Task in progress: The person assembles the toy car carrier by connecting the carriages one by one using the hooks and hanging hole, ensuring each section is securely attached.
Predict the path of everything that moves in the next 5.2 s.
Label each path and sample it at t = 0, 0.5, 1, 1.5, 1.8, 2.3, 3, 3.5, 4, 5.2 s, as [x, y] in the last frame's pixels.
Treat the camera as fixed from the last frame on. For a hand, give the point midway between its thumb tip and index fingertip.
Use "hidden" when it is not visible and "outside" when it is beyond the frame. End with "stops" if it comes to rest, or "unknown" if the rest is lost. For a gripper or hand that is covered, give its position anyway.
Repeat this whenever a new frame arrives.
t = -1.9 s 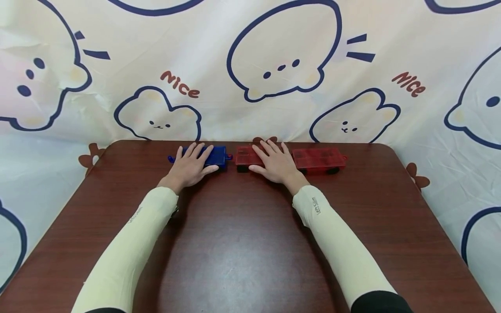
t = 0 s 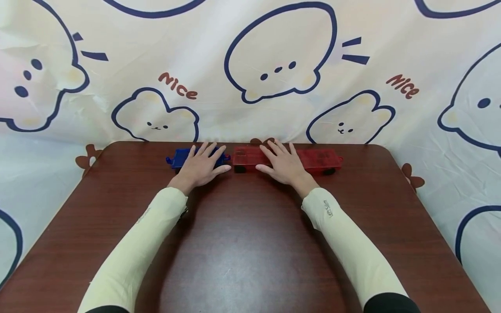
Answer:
red toy carriage: [315, 160] [315, 160] [315, 160] [315, 160] [315, 160] [315, 160] [319, 161] [326, 159] [321, 159] [314, 158]

